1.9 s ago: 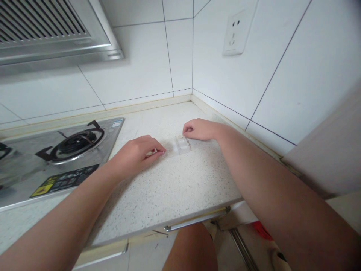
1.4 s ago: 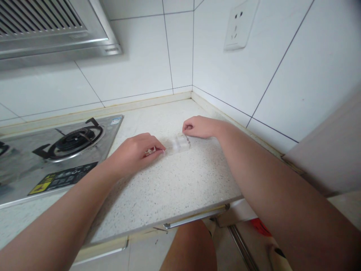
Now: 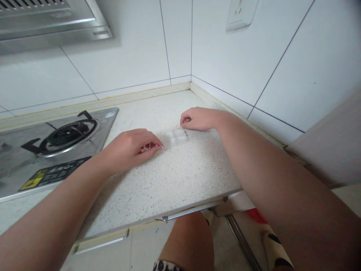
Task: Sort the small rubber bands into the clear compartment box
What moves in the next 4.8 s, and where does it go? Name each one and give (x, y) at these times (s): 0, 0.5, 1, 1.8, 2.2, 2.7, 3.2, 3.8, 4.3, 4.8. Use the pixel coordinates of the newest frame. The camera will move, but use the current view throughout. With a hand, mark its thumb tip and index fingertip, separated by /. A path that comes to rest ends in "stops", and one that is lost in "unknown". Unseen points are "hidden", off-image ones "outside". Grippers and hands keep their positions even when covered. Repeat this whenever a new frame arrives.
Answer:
left hand: (158, 149)/(161, 147) (159, 150)/(161, 148) (159, 150)/(161, 149) (160, 151)/(161, 150) (160, 151)/(162, 150) (160, 153)/(161, 151) (161, 153)/(161, 152) (162, 156)/(161, 155) stops

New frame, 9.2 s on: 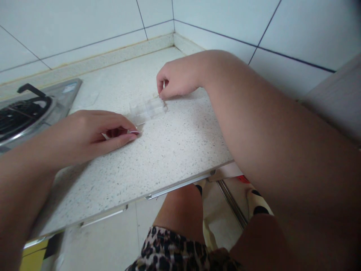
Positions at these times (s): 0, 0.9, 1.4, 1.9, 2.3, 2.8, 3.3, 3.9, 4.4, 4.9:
clear plastic compartment box: (148, 111) (148, 111) (144, 113) (140, 115) stops
small pink rubber band: (136, 132) (136, 132) (136, 135) (137, 137) (137, 132) (134, 120) (133, 111) (131, 104) (128, 101) (144, 76)

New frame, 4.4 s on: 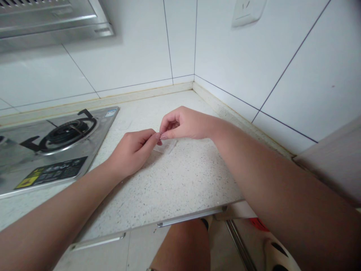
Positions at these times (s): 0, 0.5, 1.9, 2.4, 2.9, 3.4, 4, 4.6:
clear plastic compartment box: (166, 145) (166, 145) (174, 150) stops
small pink rubber band: (160, 135) (172, 117) (178, 130) (179, 146) stops
small yellow rubber band: hidden hidden hidden hidden hidden (183, 138) (166, 132) (158, 134)
left hand: (159, 135)/(160, 147) (151, 132)/(153, 128) (160, 147)/(166, 149) (128, 124)/(136, 132) (131, 125)/(138, 136) (139, 129)/(143, 139) (156, 138)/(158, 136) (156, 138)/(158, 142)
right hand: (162, 139)/(161, 137) (172, 118)/(175, 120) (178, 128)/(179, 130) (183, 125)/(182, 126) (182, 130)/(178, 131) (182, 132)/(181, 132) (167, 132)/(168, 132) (157, 131)/(161, 132)

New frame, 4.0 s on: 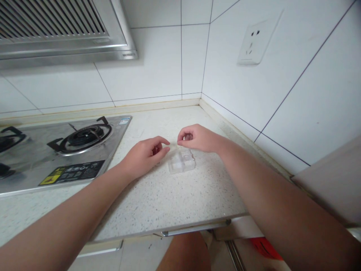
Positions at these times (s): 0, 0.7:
right hand: (178, 144)/(178, 144) (170, 143)/(172, 144)

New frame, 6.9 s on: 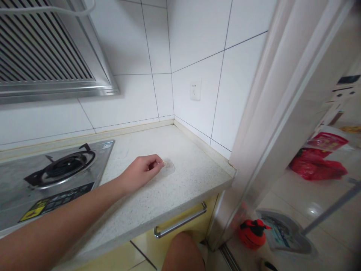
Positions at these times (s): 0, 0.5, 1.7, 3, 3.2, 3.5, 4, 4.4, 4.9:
small yellow rubber band: (166, 163) (167, 161) (164, 159) (160, 158) (159, 159) (159, 160) (160, 162) (160, 164) hidden
left hand: (164, 164)/(162, 169) (165, 161)/(163, 166) (163, 158)/(163, 164) (158, 158)/(160, 161) (158, 159)/(159, 162) (157, 161)/(160, 162) (157, 162)/(161, 162) (157, 162)/(161, 164) (159, 164)/(161, 168)

